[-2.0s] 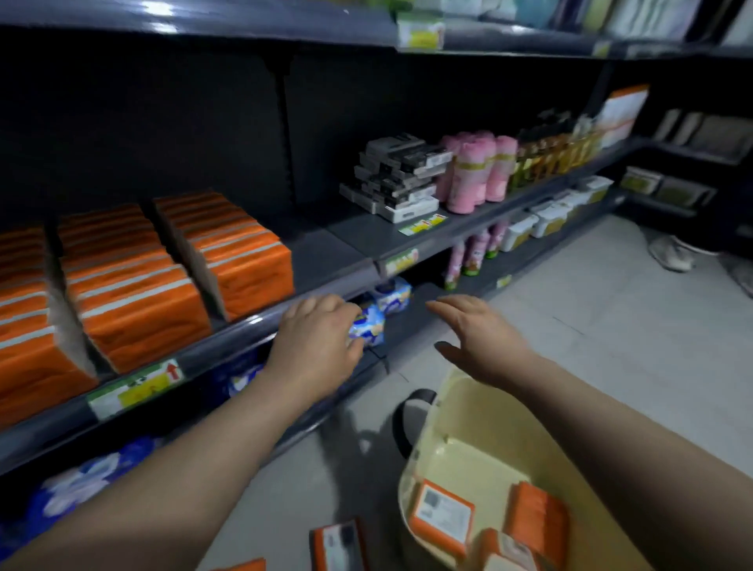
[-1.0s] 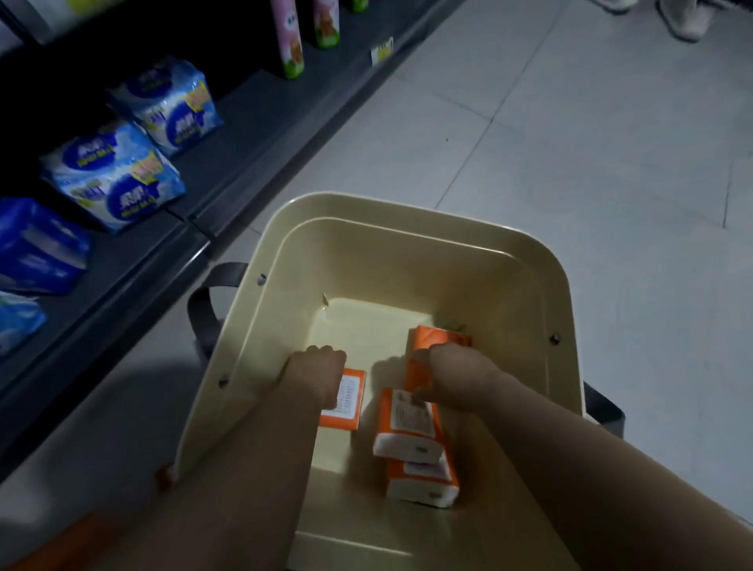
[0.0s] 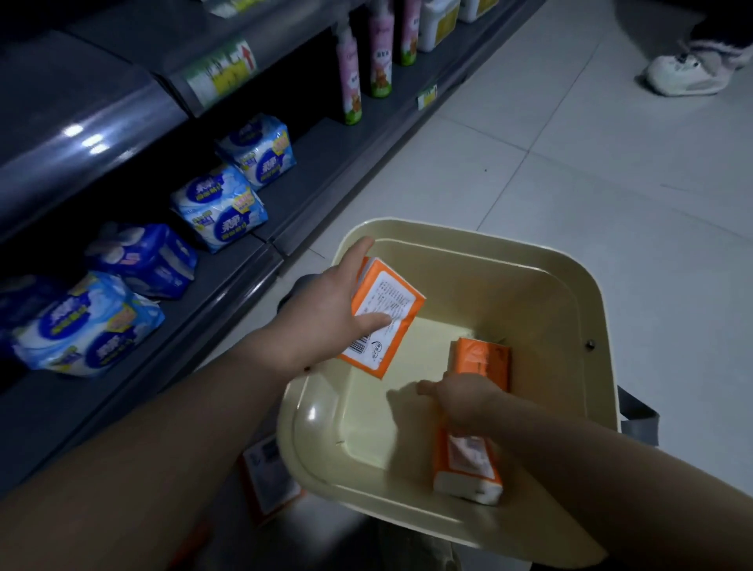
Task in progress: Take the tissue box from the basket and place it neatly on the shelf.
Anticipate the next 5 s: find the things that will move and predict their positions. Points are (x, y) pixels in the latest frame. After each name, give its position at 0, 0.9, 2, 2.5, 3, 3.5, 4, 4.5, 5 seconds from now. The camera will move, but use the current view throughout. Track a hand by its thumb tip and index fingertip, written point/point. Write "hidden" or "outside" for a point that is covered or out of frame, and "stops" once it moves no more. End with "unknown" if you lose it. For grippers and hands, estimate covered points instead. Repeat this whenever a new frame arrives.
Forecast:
orange tissue pack: (381, 318) outside outside outside outside outside outside outside outside
orange tissue pack: (464, 433) (124, 132) outside outside outside outside outside outside outside
left hand: (390, 313)/(377, 235) outside outside outside outside outside outside outside outside
right hand: (442, 403)/(415, 380) (146, 133)/(144, 127) outside (12, 90)/(25, 63) outside outside outside outside outside

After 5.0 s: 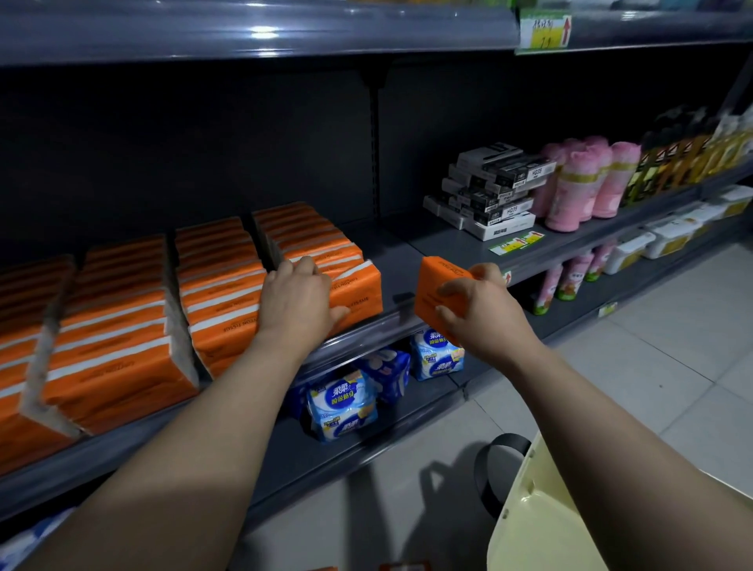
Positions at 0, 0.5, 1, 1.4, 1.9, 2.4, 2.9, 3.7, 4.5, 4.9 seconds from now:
orange tissue pack: (442, 295) (444, 303) (444, 290) (417, 241) (365, 230) (354, 219) (356, 211) (339, 214) (346, 212) (346, 212)
left hand: (347, 303)/(324, 281) (337, 290)/(344, 271) (353, 277)/(325, 251) (331, 242)/(316, 237) (327, 230)/(306, 215) (328, 231)/(310, 210) (328, 231)/(310, 212) (327, 232)/(308, 212) (327, 231)/(310, 214) (460, 250)/(443, 240)
right hand: (440, 304)/(439, 286) (443, 309)/(442, 293) (465, 296)/(446, 279) (435, 244)/(447, 208) (391, 226)/(377, 207) (359, 220)/(370, 191) (359, 222)/(365, 186) (364, 204)/(352, 190) (371, 218)/(370, 192) (502, 284)/(504, 241)

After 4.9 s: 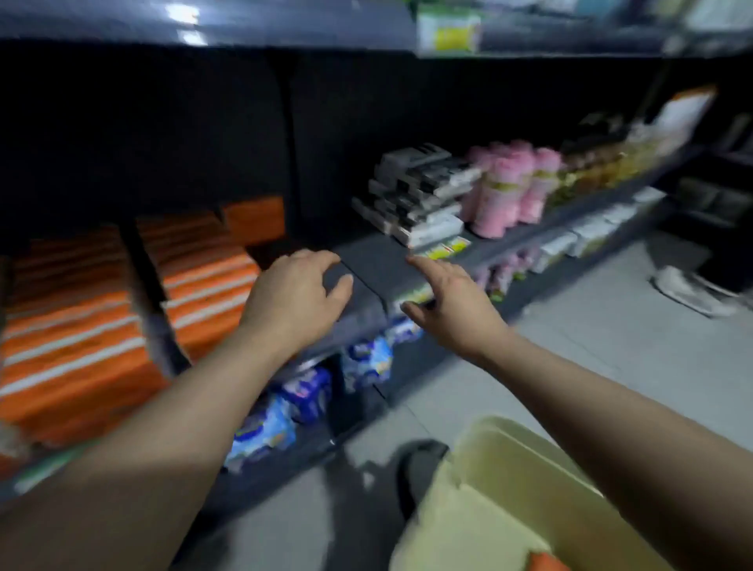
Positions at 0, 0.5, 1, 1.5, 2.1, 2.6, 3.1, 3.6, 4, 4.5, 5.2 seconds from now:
orange tissue pack: hidden outside outside (499, 524) (499, 507) (463, 473) (273, 406) (282, 198) (273, 208) (270, 219) (262, 215)
orange tissue pack: (546, 562) (546, 562) (546, 562) outside outside (512, 474) (453, 349) (388, 229) (355, 208) (340, 221) (335, 220)
left hand: (353, 273)/(340, 257) (519, 555)/(497, 525) outside (481, 528)/(465, 497) (489, 506)/(469, 478) (427, 439)/(426, 407) (285, 286)/(275, 332) (282, 212)/(258, 184) (258, 214)/(249, 193) (279, 229)/(274, 184) (242, 214)/(251, 176)
right hand: (404, 306)/(408, 257) (565, 542)/(568, 501) (549, 542)/(558, 513) (542, 565)/(545, 538) outside/(528, 558) (515, 471)/(531, 438) (461, 316)/(475, 334) (383, 214)/(398, 222) (348, 211)/(362, 206) (336, 223)/(343, 212) (334, 223)/(343, 207)

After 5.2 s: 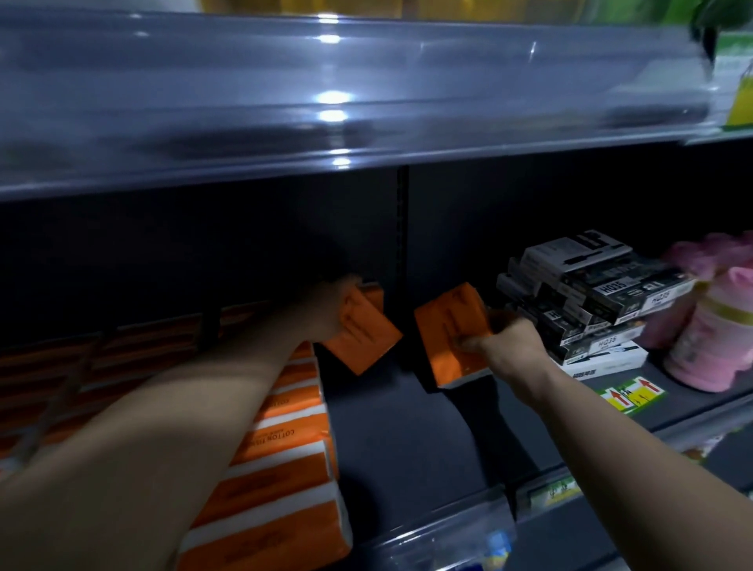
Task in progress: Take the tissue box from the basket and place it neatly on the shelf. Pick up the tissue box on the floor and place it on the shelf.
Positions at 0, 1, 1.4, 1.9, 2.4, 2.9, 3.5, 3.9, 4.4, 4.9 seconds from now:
orange tissue pack: (360, 331) (347, 316) stops
orange tissue pack: (454, 336) (381, 340) (366, 342) (369, 343) (370, 329) stops
left hand: (338, 321)/(358, 273) (309, 295)/(301, 291) (296, 318)/(289, 317) (254, 368)/(246, 336) outside outside outside outside outside outside
right hand: (453, 347)/(467, 321) (386, 348)/(375, 314) (373, 339)/(364, 293) (387, 370)/(367, 321) outside outside outside outside outside outside

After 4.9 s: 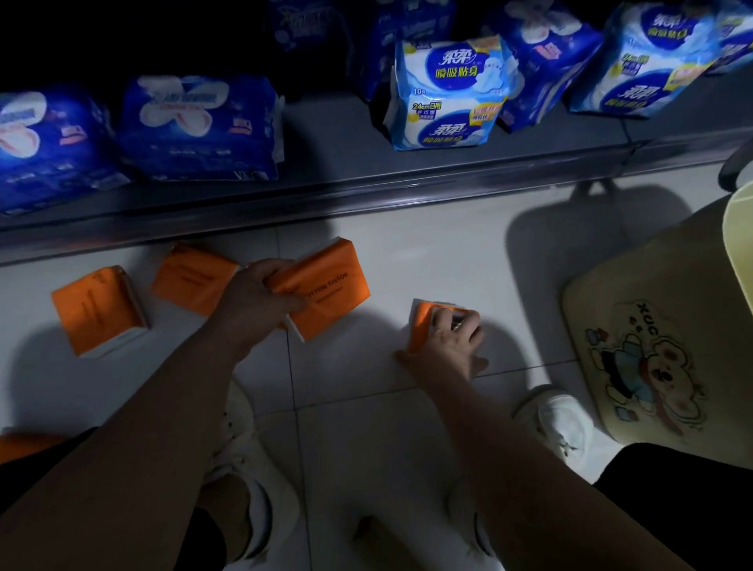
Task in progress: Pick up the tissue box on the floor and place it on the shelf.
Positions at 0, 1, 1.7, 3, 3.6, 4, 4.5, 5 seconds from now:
orange tissue pack: (321, 288) (274, 180) hidden outside outside stops
orange tissue pack: (435, 326) (581, 158) hidden outside outside outside outside outside
left hand: (309, 303)/(303, 266) (259, 186)/(233, 101) unknown
right hand: (398, 353)/(437, 317) (625, 134)/(552, 141) unknown

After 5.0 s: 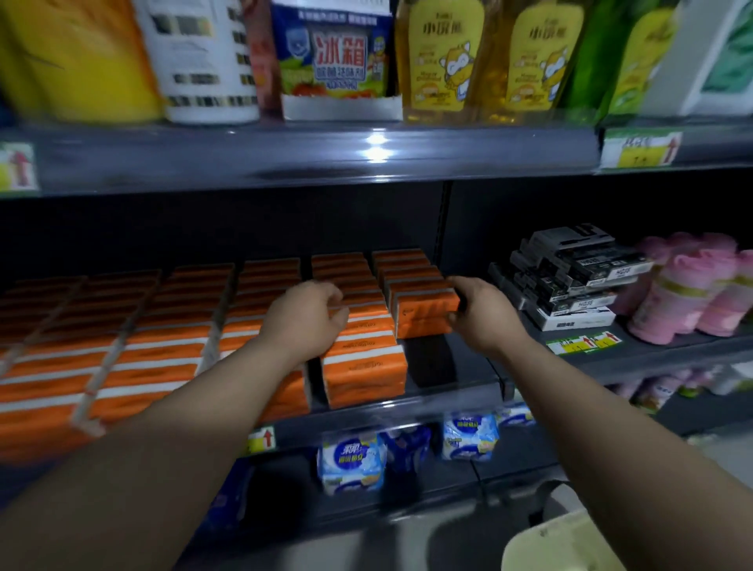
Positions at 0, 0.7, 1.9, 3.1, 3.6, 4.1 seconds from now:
orange tissue pack: hidden outside outside outside outside (160, 565)
orange tissue pack: outside outside outside outside outside (386, 427)
left hand: (347, 306)/(342, 290) outside/(15, 562) outside outside outside (199, 457)/(168, 425)
right hand: (450, 315)/(440, 288) (182, 555)/(190, 470) outside outside outside (374, 452)/(407, 414)

